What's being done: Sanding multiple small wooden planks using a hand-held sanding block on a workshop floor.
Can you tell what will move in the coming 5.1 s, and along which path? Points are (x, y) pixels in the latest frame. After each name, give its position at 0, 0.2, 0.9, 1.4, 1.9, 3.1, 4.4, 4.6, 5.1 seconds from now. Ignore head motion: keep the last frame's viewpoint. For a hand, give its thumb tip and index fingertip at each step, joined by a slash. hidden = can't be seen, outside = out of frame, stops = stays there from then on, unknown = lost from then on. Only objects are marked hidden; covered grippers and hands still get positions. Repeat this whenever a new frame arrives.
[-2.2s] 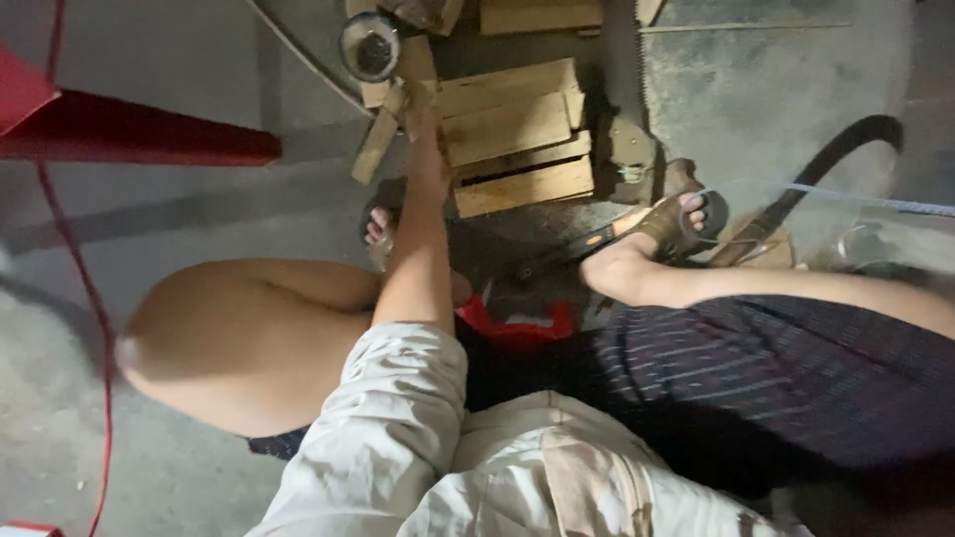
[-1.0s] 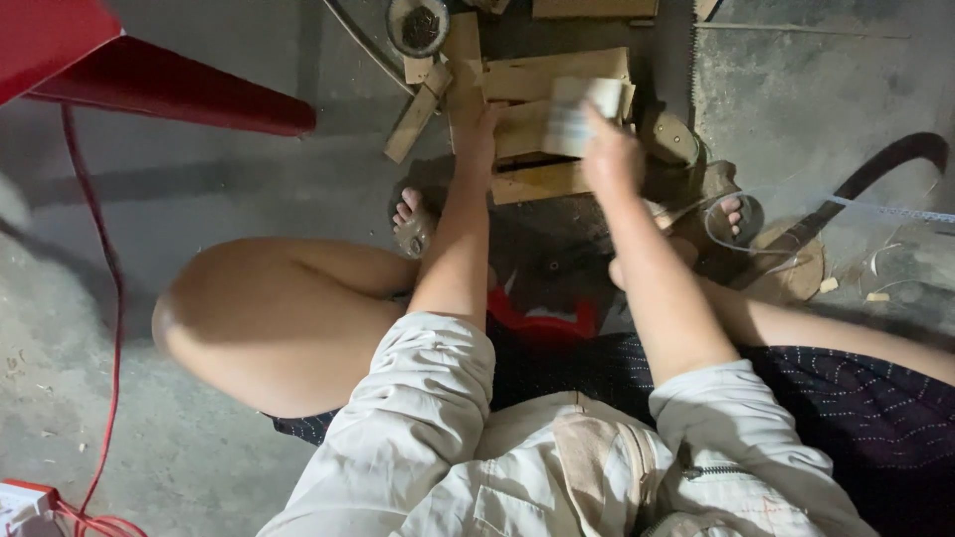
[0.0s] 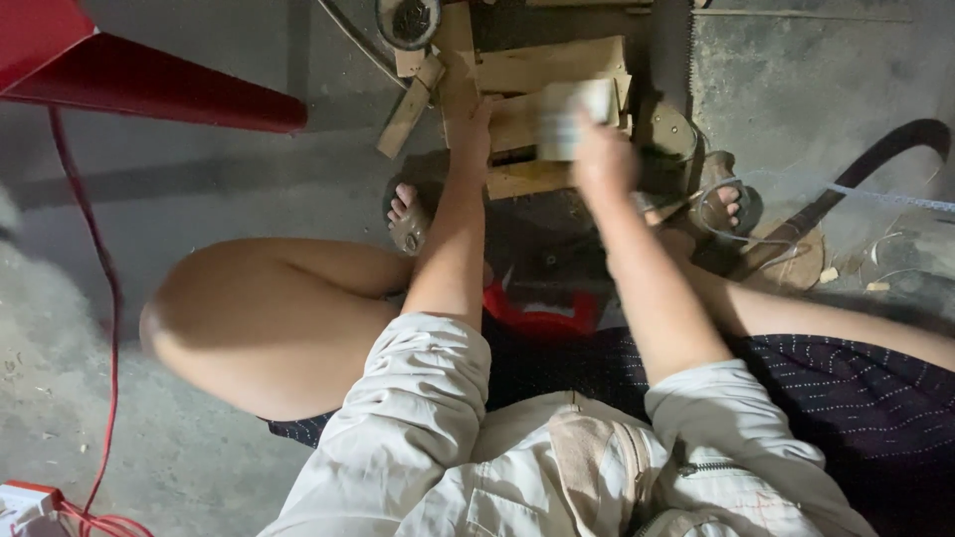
sandpaper sheet: (576, 119) (617, 102) (522, 110) (529, 121) (678, 75) (520, 126) (578, 94) (524, 121) (574, 103)
wide wooden plank: (537, 119) (540, 116) (554, 106) (560, 102) (554, 104) (542, 106) (543, 120) (554, 106) (541, 116)
left hand: (488, 94)/(470, 70) (486, 92)/(471, 71) (487, 92)/(470, 73) (487, 96)/(477, 89) (503, 104)/(497, 92) (475, 86)/(461, 92) (488, 91)/(507, 105) (492, 92)/(511, 102) (493, 100)/(517, 101)
right hand: (581, 122)/(583, 136) (620, 135)/(612, 102) (538, 139)/(531, 150) (554, 131)/(542, 135) (682, 112)/(690, 69) (544, 151)/(535, 123) (588, 126)/(573, 96) (531, 146)/(509, 129) (554, 139)/(550, 128)

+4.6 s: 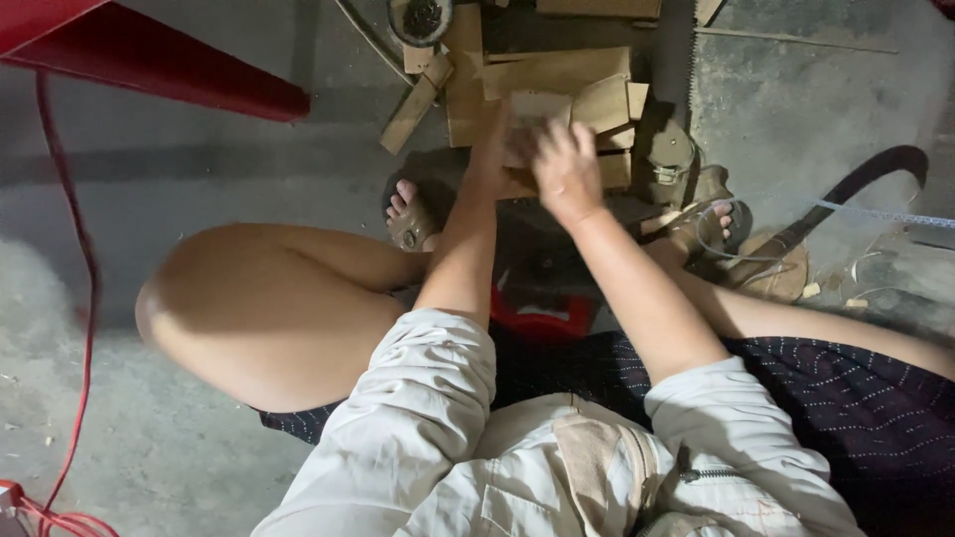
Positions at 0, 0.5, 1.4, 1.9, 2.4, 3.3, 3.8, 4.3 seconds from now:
sandpaper sheet: (536, 127) (583, 112) (587, 146) (577, 161) (580, 164) (590, 160) (584, 163) (576, 169)
wide wooden plank: (567, 113) (552, 123) (539, 96) (546, 112) (533, 104) (455, 86) (457, 83) (446, 93)
light wooden plank: hidden hidden (629, 83) (629, 83) (629, 83) (629, 83) (629, 83) (655, 62)
left hand: (506, 96)/(521, 108) (505, 104)/(527, 106) (489, 87)/(477, 91) (519, 64)/(510, 58) (558, 135)/(555, 76) (457, 103)/(434, 87) (491, 87)/(480, 71) (586, 95)/(557, 51)
right hand: (541, 151)/(520, 133) (562, 147)/(559, 136) (560, 185)/(558, 168) (554, 194)/(568, 160) (549, 200)/(567, 166) (563, 201)/(575, 156) (560, 204)/(572, 159) (556, 205)/(570, 170)

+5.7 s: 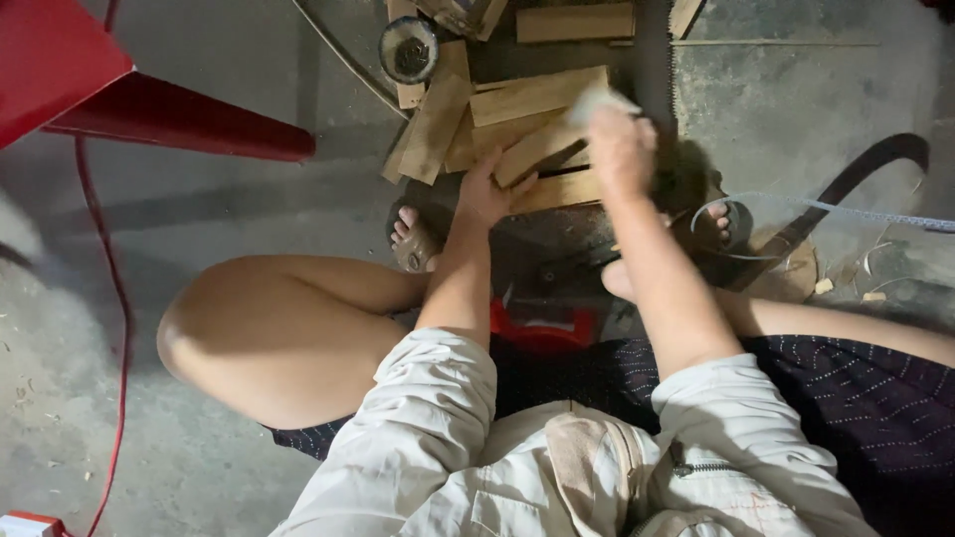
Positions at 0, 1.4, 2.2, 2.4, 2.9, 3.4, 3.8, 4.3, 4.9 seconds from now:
sandpaper sheet: (601, 110) (515, 165) (608, 98) (606, 75) (633, 96) (618, 117) (525, 151) (555, 123) (627, 94)
light wooden plank: (545, 143) (555, 126) (539, 126) (540, 115) (555, 120) (554, 128) (567, 126) (602, 101) (592, 126)
left hand: (499, 142)/(503, 142) (485, 135)/(495, 150) (502, 143)/(506, 139) (513, 137)/(521, 124) (527, 144)/(541, 115) (513, 139)/(505, 141) (504, 143)/(517, 150) (545, 146)/(539, 127) (542, 144)/(534, 129)
right hand: (603, 131)/(598, 136) (517, 183)/(518, 184) (588, 123)/(591, 112) (591, 114)/(588, 89) (606, 127)/(607, 107) (593, 144)/(595, 125) (521, 172)/(519, 169) (554, 136)/(551, 122) (631, 130)/(619, 106)

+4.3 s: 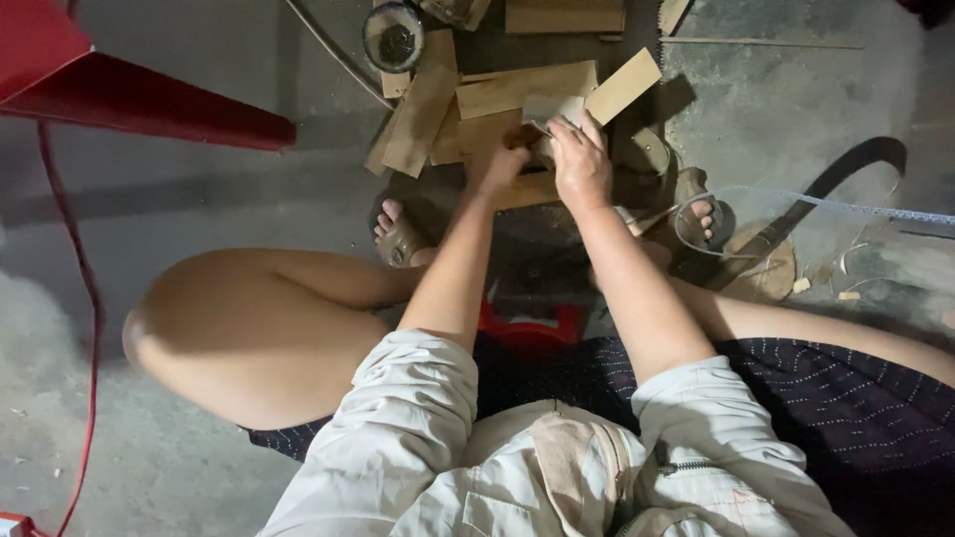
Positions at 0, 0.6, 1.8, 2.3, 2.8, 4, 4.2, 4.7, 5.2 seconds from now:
sandpaper sheet: (552, 125) (625, 98) (548, 162) (549, 161) (550, 157) (572, 145) (646, 132) (627, 143) (582, 153)
wide wooden plank: (419, 121) (419, 121) (434, 121) (444, 122) (482, 89) (534, 114) stops
light wooden plank: (600, 104) (590, 129) (539, 128) stops
left hand: (541, 148)/(535, 128) (539, 146)/(531, 130) (447, 143)/(427, 122) (443, 147)/(428, 151) (436, 106)/(439, 101) (508, 134)/(515, 109) (526, 144)/(503, 106) (470, 132)/(449, 103) (465, 129)/(476, 130)
right hand: (552, 138)/(549, 124) (628, 134)/(617, 110) (541, 200)/(537, 186) (544, 197)/(540, 184) (545, 186)/(543, 176) (599, 148)/(600, 169) (673, 136)/(660, 148) (653, 144)/(646, 141) (598, 141)/(594, 153)

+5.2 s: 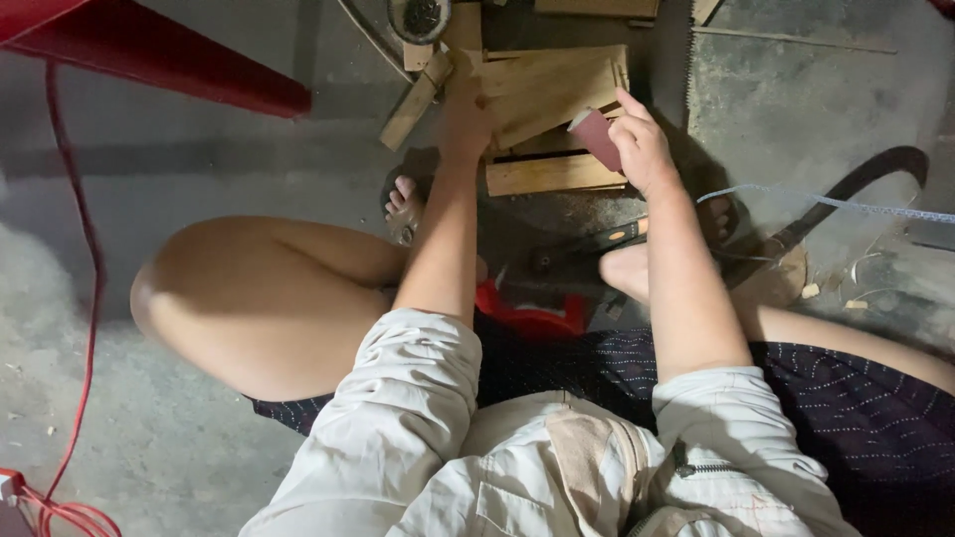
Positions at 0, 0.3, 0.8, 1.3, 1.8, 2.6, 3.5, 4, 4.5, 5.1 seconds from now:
sandpaper sheet: (598, 139) (597, 141) (603, 141) (607, 86) (545, 113) (576, 149) (546, 172) (541, 180) stops
wide wooden plank: (549, 98) (547, 101) (556, 102) (555, 101) (550, 92) (505, 72) (464, 65) (464, 65) (448, 78) (439, 86)
left hand: (480, 104)/(491, 106) (480, 110)/(492, 107) (487, 106)/(496, 108) (486, 104)/(497, 111) (487, 109)/(488, 109) (439, 74)/(436, 76) (389, 93)/(374, 85) (572, 127)/(554, 89) (443, 110)/(416, 88) (439, 116)/(417, 87)
right hand: (617, 127)/(611, 140) (617, 128)/(609, 139) (627, 125)/(617, 110) (619, 103)/(614, 116) (578, 130)/(573, 126) (573, 167)/(582, 169) (534, 208)/(551, 163) (569, 171)/(592, 138) (573, 164)/(593, 142) (565, 177)/(590, 139)

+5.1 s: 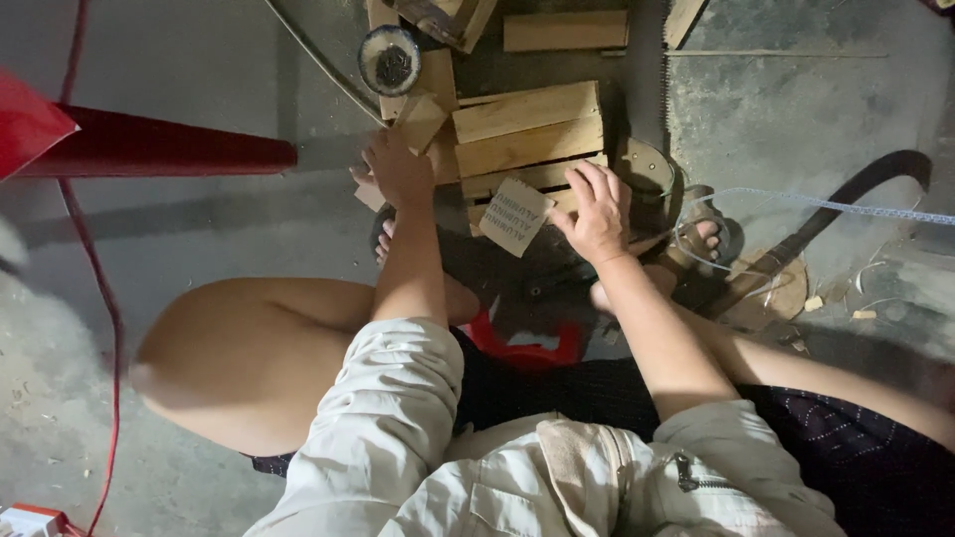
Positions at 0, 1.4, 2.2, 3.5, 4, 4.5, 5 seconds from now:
sandpaper sheet: (515, 216) (562, 237) (728, 70) (670, 120) (582, 165) (613, 157) (594, 198)
wide wooden plank: (407, 140) (389, 172) stops
narrow wooden plank: (373, 188) (615, 174) (779, 183) (669, 173) (642, 184) (638, 161) (623, 185)
left hand: (418, 157)/(394, 132) (609, 96)/(649, 124) (658, 37)/(706, 78) (604, 33)/(669, 61) (590, 20)/(660, 125) (590, 34)/(636, 54) (542, 32)/(620, 53)
right hand: (544, 211)/(566, 171) (561, 247)/(548, 248) (669, 127)/(649, 102) (629, 157)/(605, 103) (604, 251)/(550, 212) (560, 289)/(570, 174) (576, 252)/(562, 227)

